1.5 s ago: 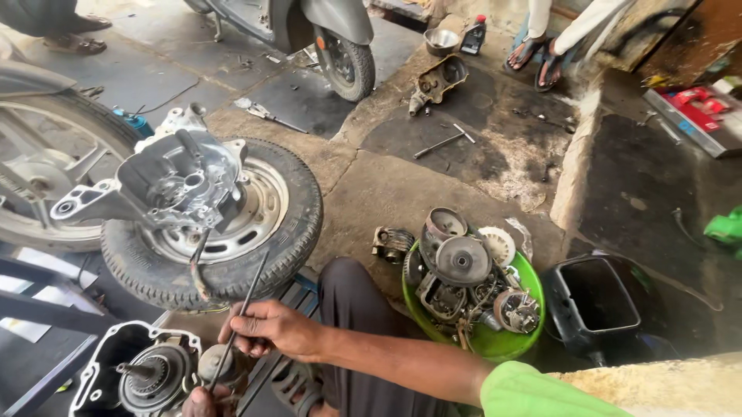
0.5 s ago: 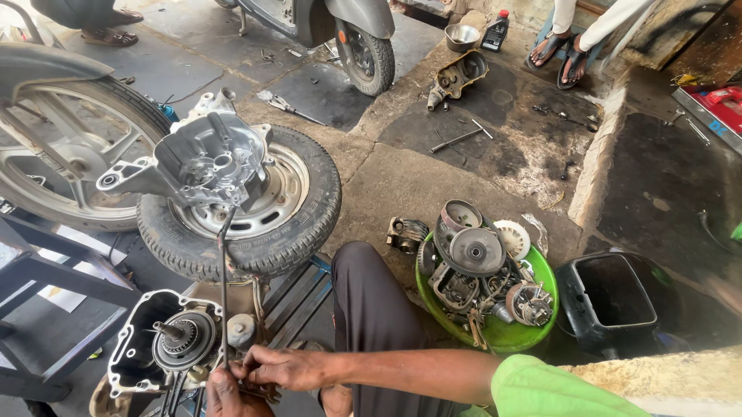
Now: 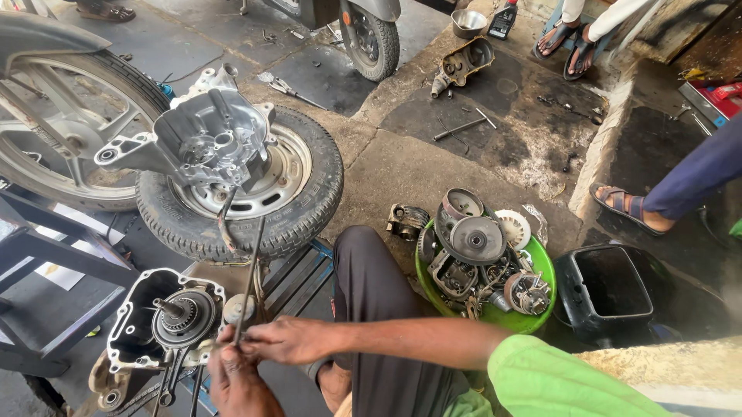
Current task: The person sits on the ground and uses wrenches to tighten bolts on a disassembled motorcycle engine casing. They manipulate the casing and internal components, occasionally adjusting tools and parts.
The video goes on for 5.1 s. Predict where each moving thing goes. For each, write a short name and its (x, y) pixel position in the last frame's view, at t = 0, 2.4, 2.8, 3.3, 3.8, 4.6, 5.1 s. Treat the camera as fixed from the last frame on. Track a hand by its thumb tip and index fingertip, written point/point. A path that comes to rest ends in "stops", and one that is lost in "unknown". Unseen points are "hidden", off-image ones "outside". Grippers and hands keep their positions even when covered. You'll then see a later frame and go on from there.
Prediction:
long dark metal stud rod: (249, 284) (228, 214) (260, 217) (252, 216) stops
left hand: (225, 353)/(235, 334) (215, 262)/(237, 265) (255, 259)/(274, 257) (251, 260)/(273, 260) (249, 261)/(270, 263) stops
right hand: (256, 352)/(262, 347) (262, 139)/(275, 137) (260, 144)/(276, 142) (260, 143)/(273, 145) (267, 144)/(275, 149) stops

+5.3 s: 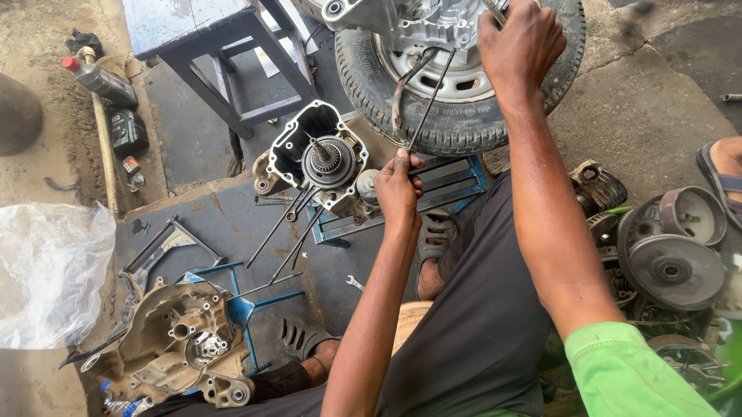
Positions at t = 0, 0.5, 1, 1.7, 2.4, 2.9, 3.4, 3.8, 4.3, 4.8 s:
left hand: (400, 150)/(418, 163) (397, 147)/(415, 161) (407, 148)/(424, 159) (419, 147)/(423, 153) (410, 142)/(413, 151) (417, 153)/(421, 162) (420, 145)/(418, 159) stops

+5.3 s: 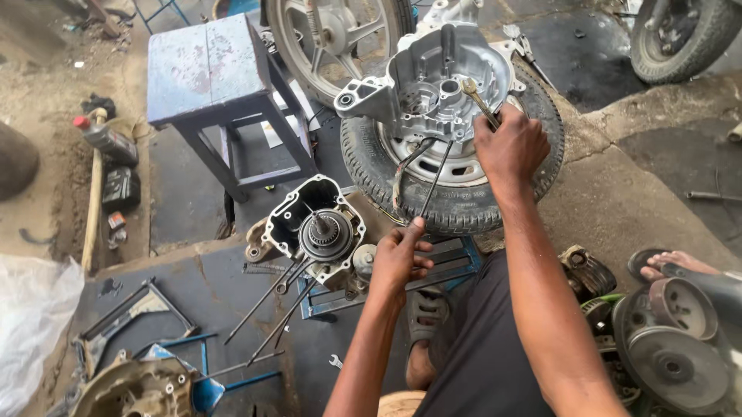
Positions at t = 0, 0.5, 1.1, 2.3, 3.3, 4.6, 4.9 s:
right hand: (487, 120)/(496, 137) (485, 118)/(494, 135) (489, 119)/(494, 130) (489, 121)/(493, 135) (480, 122)/(477, 129) unknown

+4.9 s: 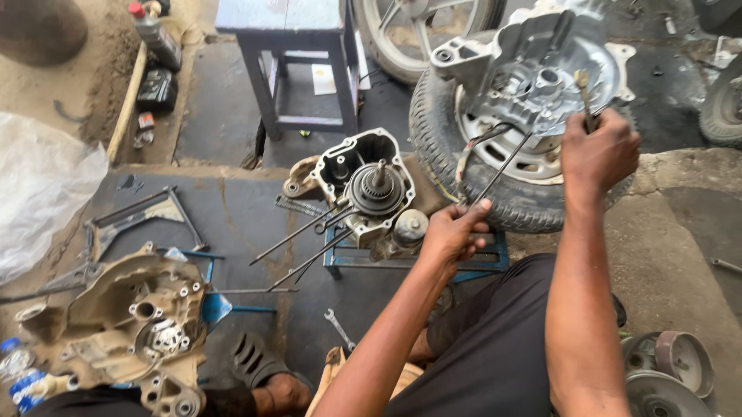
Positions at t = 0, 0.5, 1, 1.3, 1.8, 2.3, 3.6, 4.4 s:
brass-tinted open-end wrench: (589, 115) (589, 116) (589, 117) (589, 115) (588, 115) (587, 115) (587, 116) (423, 239)
left hand: (480, 202)/(478, 219) (471, 196)/(486, 217) (480, 198)/(488, 214) (472, 197)/(489, 217) (481, 207)/(469, 216) (482, 210)/(465, 213) (475, 197)/(485, 213) (365, 271)/(381, 288)
right hand: (589, 122)/(587, 135) (590, 121)/(587, 137) (587, 117)/(587, 138) (585, 116)/(586, 137) (588, 118)/(585, 139) (585, 117)/(585, 136) (583, 121)/(584, 140) (398, 272)/(400, 278)

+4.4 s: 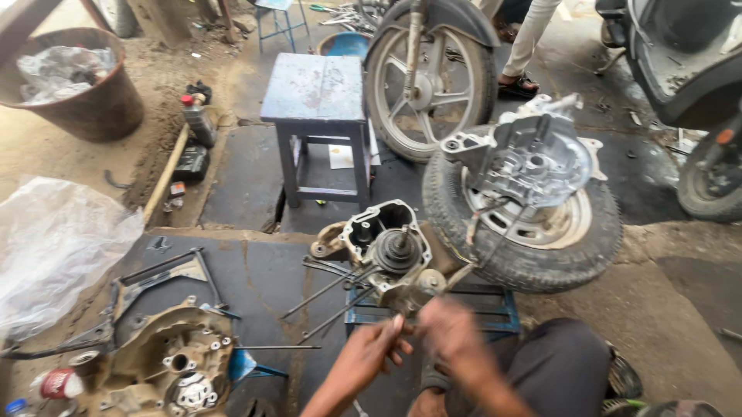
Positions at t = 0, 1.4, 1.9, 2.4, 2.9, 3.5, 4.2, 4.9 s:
brass-tinted open-end wrench: (446, 290) (329, 382) (312, 387) (317, 391) (310, 388) (311, 387) (288, 378) (292, 377)
small silver nut: hidden hidden hidden (316, 380) (307, 376) (311, 371) (308, 350) (310, 350)
left hand: (396, 319)/(407, 337) (292, 361)/(302, 353) (307, 360)/(324, 361) (308, 363)/(320, 358) (302, 358)/(309, 349) (305, 360)/(315, 352) (291, 345)/(295, 345) (291, 346)/(296, 344)
right hand: (426, 318)/(428, 325) (324, 386)/(330, 389) (314, 403)/(310, 382) (319, 390)/(319, 380) (320, 361)/(315, 355) (322, 369)/(318, 363) (307, 354)/(309, 342) (319, 359)/(311, 363)

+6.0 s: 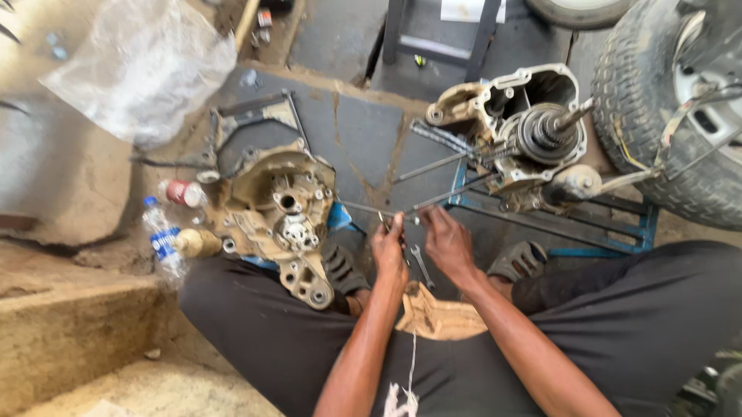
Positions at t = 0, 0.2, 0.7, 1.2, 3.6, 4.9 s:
left hand: (399, 210)/(401, 213) (400, 211)/(400, 218) (400, 211)/(401, 214) (399, 212)/(401, 216) (444, 215)/(441, 211) (411, 202)/(414, 206)
right hand: (432, 231)/(423, 221) (434, 234)/(421, 223) (437, 233)/(425, 220) (414, 222)/(416, 219) (468, 225)/(464, 213) (426, 220)/(426, 213)

